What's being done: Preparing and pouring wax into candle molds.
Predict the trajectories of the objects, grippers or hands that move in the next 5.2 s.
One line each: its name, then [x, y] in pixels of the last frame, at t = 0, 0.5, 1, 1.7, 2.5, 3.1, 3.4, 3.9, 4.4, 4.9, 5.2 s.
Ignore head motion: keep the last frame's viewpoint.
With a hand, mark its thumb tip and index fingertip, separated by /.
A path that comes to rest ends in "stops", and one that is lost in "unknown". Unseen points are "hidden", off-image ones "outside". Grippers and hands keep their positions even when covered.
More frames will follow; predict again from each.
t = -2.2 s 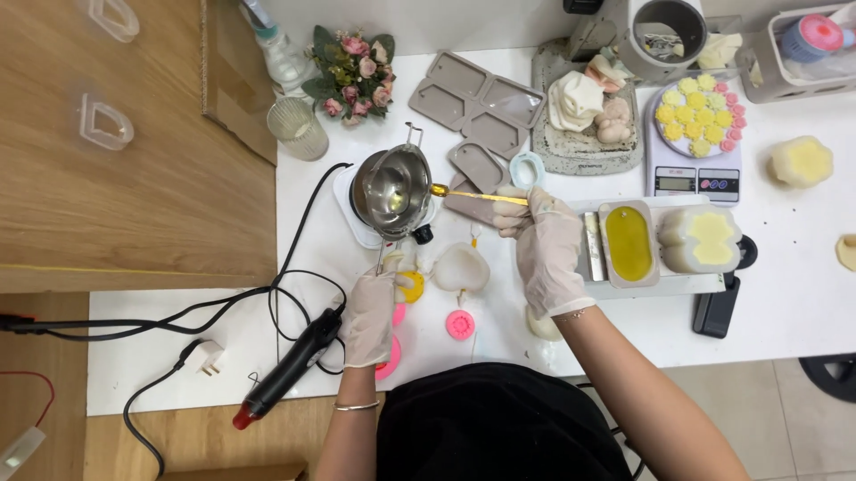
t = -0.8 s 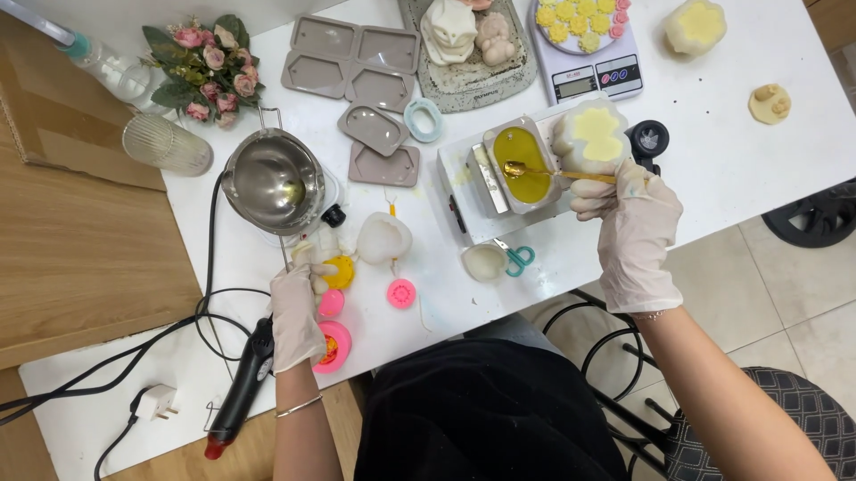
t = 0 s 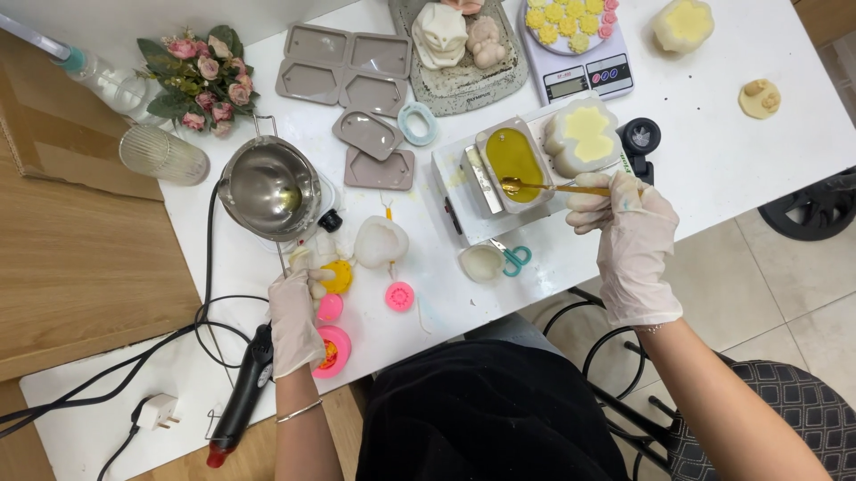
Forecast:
steel melting pot with wire handle: [269, 188] [269, 188] [268, 193] [277, 193] [290, 190] [281, 184] [274, 185] stops
long gold spoon: [558, 188] [569, 200] [573, 202] [325, 194] [327, 187] [433, 161] [529, 164] [568, 174] [557, 162] [522, 165] [342, 194]
left hand: [302, 254]/[323, 274] [304, 257]/[327, 274] [301, 260]/[326, 273] [317, 273]/[326, 267] [315, 274]/[324, 256] [306, 264]/[324, 261] [303, 258]/[320, 259] [302, 253]/[322, 269] [302, 262]/[318, 262] [297, 257]/[318, 269] [301, 258]/[321, 272]
right hand: [626, 173]/[591, 181] [639, 186]/[602, 195] [624, 206]/[604, 199] [370, 170]/[351, 181] [365, 160]/[347, 176] [498, 142]/[465, 155] [606, 159]/[565, 161] [632, 177]/[596, 177] [592, 179]/[582, 166] [559, 207]/[555, 180] [386, 196]/[369, 186]

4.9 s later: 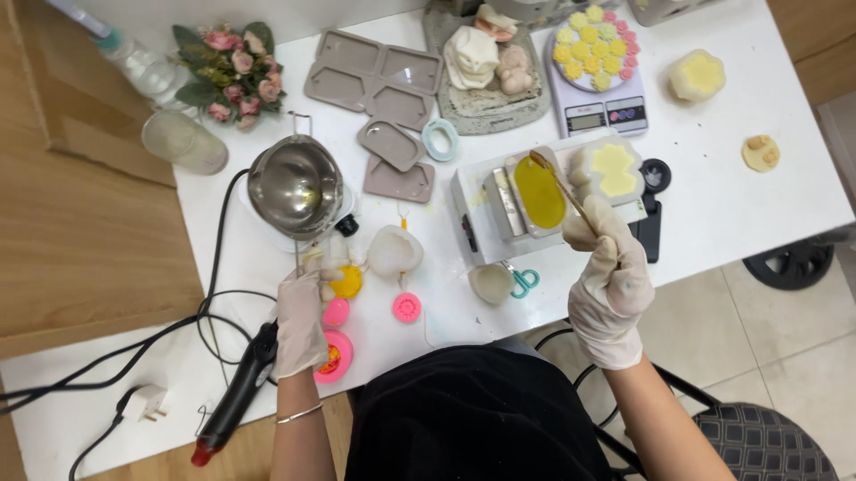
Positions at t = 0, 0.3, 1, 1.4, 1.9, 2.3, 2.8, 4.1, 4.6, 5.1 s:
steel melting pot with wire handle: [296, 187] [301, 189] [317, 185] [315, 184] stops
long gold spoon: [566, 191] [379, 200] [353, 195] [370, 190] [488, 169] [602, 192] [607, 198] [606, 196] [605, 189] [608, 213]
left hand: [316, 258]/[335, 272] [320, 259]/[337, 275] [328, 274]/[337, 265] [332, 275]/[344, 267] [325, 265]/[341, 265] [331, 256]/[345, 255] [330, 251]/[348, 270] [330, 258]/[344, 260] [329, 255]/[347, 266] [327, 257]/[339, 251]
right hand: [599, 234]/[596, 208] [425, 206]/[405, 195] [394, 177]/[376, 185] [419, 170]/[394, 181] [552, 168]/[517, 168] [653, 210]/[627, 201] [673, 218]/[640, 211] [655, 226]/[638, 210] [653, 218]/[636, 203] [666, 246]/[641, 227]

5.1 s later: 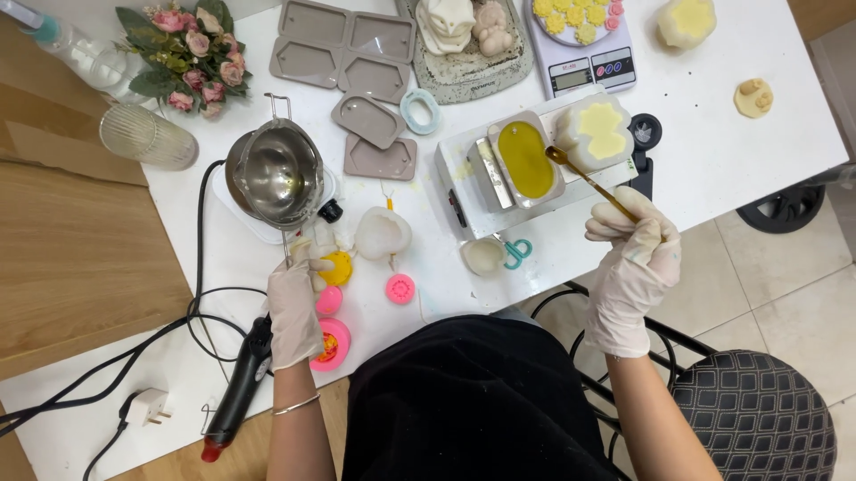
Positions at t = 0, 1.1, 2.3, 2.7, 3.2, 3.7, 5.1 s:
long gold spoon: [593, 184] [328, 182] [574, 159] [599, 176] [597, 172] [602, 191] [568, 199]
left hand: [303, 251]/[316, 244] [317, 266]/[326, 249] [306, 244]/[323, 244] [309, 239]/[329, 261] stops
right hand: [653, 215]/[627, 197] [370, 164]/[353, 170] [637, 175]/[608, 168] [665, 192]/[633, 184] [663, 186]/[631, 181] [667, 207]/[635, 199] [614, 241]/[594, 218]

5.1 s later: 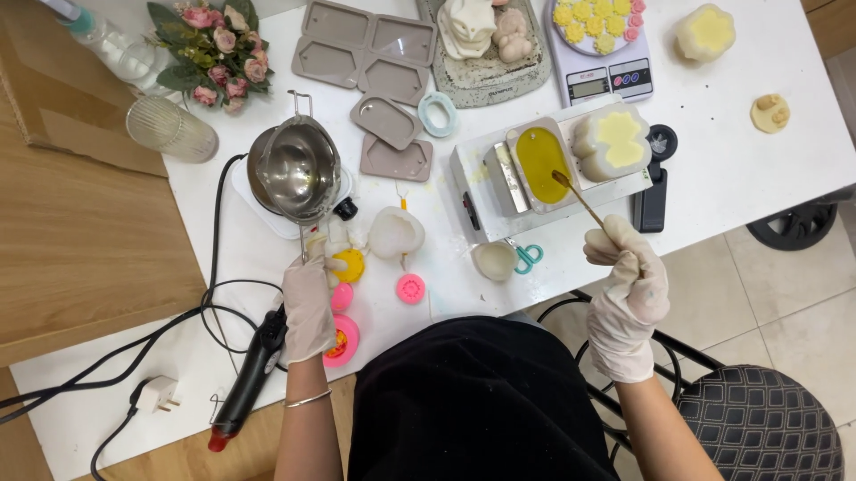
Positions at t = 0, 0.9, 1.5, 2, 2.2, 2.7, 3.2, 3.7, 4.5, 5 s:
steel melting pot with wire handle: [294, 170] [306, 169] [304, 168] [298, 165] [299, 165] [301, 165] [299, 166] [301, 166] [319, 162] [313, 161]
long gold spoon: [584, 203] [341, 173] [354, 179] [523, 159] [591, 167] [607, 175] [583, 181] [362, 179] [358, 174] [376, 169]
left hand: [319, 240]/[336, 257] [329, 258]/[337, 247] [322, 250]/[336, 247] [321, 241]/[336, 243] [321, 235]/[335, 237] [323, 237]/[340, 258] [321, 238]/[339, 254] [323, 239]/[338, 250] [329, 255]/[329, 247] [329, 246]/[340, 246]
right hand: [631, 246]/[611, 223] [379, 165]/[362, 167] [403, 162]/[379, 171] [599, 163]/[561, 157] [667, 180]/[635, 175] [665, 200]/[637, 179] [615, 222]/[610, 200] [413, 168]/[390, 168] [397, 156]/[381, 164] [427, 146]/[404, 158]

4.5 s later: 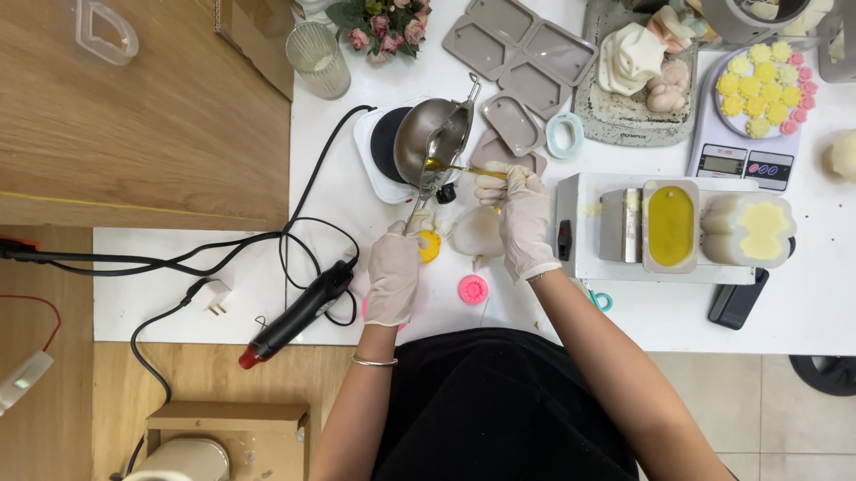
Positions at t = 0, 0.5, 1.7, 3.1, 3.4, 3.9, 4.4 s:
long gold spoon: [468, 170] [499, 175] [780, 263] [690, 236] [485, 174] [516, 192] [546, 270]
left hand: [408, 235]/[408, 227] [415, 228]/[422, 231] [421, 218]/[427, 234] [418, 222]/[429, 231] [421, 216]/[423, 230] [416, 221]/[423, 231] [419, 214]/[426, 222]
right hand: [515, 166]/[494, 168] [557, 170]/[527, 173] [838, 291]/[792, 271] [740, 265]/[711, 238] [532, 166]/[509, 164] [562, 204]/[540, 194] [558, 301]/[546, 294]

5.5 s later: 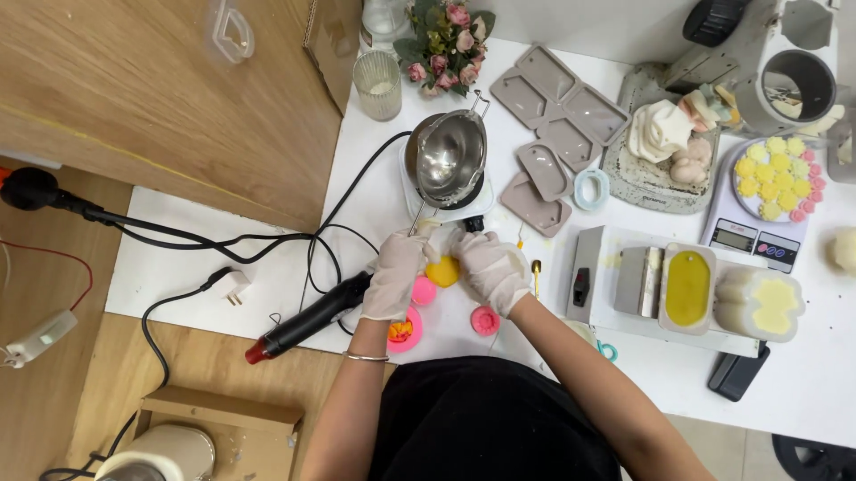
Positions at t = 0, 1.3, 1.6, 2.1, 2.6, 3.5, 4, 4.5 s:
steel melting pot with wire handle: [447, 159] [456, 152] [446, 151] [454, 197] [487, 230] [519, 252] [490, 248] [438, 174]
crumpled white tissue: [444, 240] [448, 177] [465, 183] [558, 283] [520, 237] [531, 279] [581, 285] [534, 303]
left hand: [423, 238]/[431, 251] [439, 246]/[445, 254] [435, 235]/[447, 237] [440, 279]/[439, 291] [461, 335]/[475, 324] [496, 333]/[485, 371] [478, 328]/[468, 363] [450, 231]/[453, 275]
right hand: [474, 259]/[465, 253] [437, 185]/[437, 180] [479, 189]/[469, 165] [589, 285]/[580, 285] [530, 256]/[523, 257] [515, 285]/[519, 273] [580, 296]/[570, 267] [526, 305]/[532, 311]

